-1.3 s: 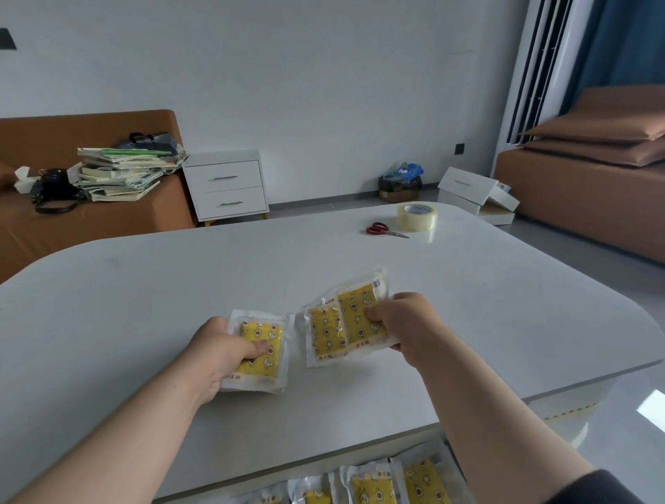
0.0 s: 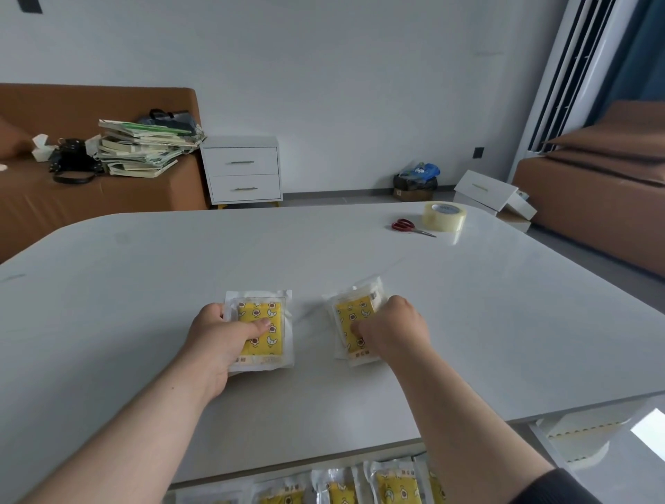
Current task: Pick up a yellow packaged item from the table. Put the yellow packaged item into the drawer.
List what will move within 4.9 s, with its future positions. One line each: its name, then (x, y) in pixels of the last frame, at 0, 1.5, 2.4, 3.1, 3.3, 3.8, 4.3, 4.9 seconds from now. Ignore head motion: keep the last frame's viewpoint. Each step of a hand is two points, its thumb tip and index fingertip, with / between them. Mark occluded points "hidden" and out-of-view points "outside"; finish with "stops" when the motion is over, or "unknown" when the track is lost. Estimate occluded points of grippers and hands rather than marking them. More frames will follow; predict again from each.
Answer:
yellow patterned packet in clear wrapper: (260, 328) (150, 479) outside outside outside outside stops
small stack of yellow packets: (359, 322) (413, 395) outside outside outside outside outside outside
left hand: (273, 325)/(251, 315) (139, 501)/(163, 443) outside outside outside outside/(247, 503) outside/(244, 472) outside/(249, 480)
right hand: (368, 326)/(380, 322) (434, 430)/(420, 390) outside outside/(365, 497) outside/(372, 499) outside/(351, 501) outside/(349, 493) outside/(367, 485)

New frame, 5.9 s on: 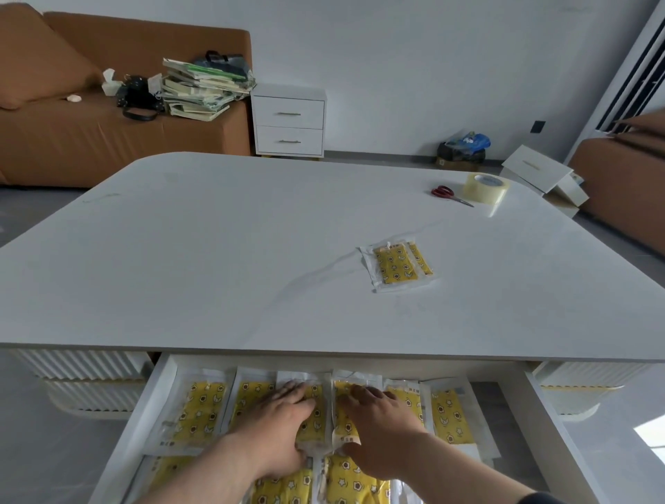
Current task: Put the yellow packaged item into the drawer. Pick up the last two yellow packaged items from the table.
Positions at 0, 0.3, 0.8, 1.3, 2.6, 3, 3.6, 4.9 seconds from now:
small stack of yellow packets: (353, 410) (353, 410) (353, 413) (357, 391) stops
yellow patterned packet in clear wrapper: (395, 264) (395, 264) (395, 264) (395, 264) (395, 264) (395, 264) (402, 262) (349, 244)
yellow patterned packet in clear wrapper: (418, 259) (418, 259) (418, 259) (418, 259) (418, 259) (418, 259) (418, 259) (398, 263)
left hand: (310, 441)/(321, 382) (317, 428)/(307, 371) (300, 396)/(285, 357) (307, 449)/(318, 396) (338, 388)/(343, 365) (347, 321)/(355, 306) (408, 249)/(379, 253) (354, 246)/(343, 234)
right hand: (340, 440)/(337, 388) (349, 411)/(359, 378) (363, 404)/(369, 369) (346, 449)/(338, 401) (357, 405)/(352, 379) (407, 327)/(398, 317) (432, 256)/(428, 255) (398, 270)/(421, 238)

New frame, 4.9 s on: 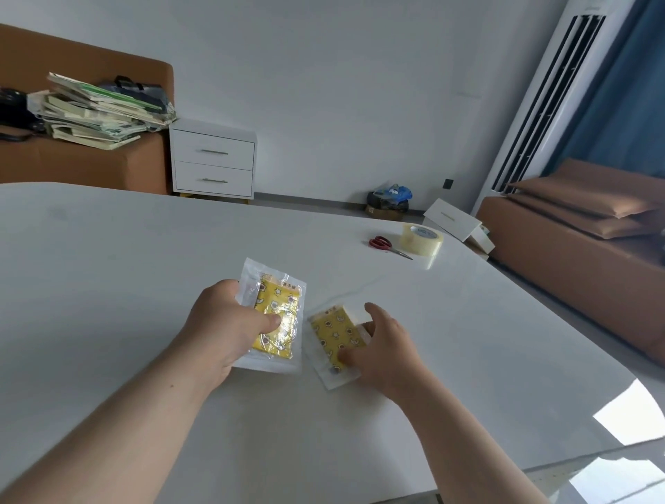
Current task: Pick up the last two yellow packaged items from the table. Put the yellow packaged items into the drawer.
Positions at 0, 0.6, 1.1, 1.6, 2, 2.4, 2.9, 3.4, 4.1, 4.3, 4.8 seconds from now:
yellow patterned packet in clear wrapper: (274, 316) (297, 326) outside outside outside outside outside outside stops
yellow patterned packet in clear wrapper: (339, 338) (424, 339) outside outside outside outside outside outside stops
left hand: (280, 321)/(265, 304) (300, 331)/(283, 305) outside outside outside outside outside outside outside outside outside
right hand: (340, 350)/(365, 303) (432, 346)/(432, 340) outside outside outside outside outside outside outside outside outside

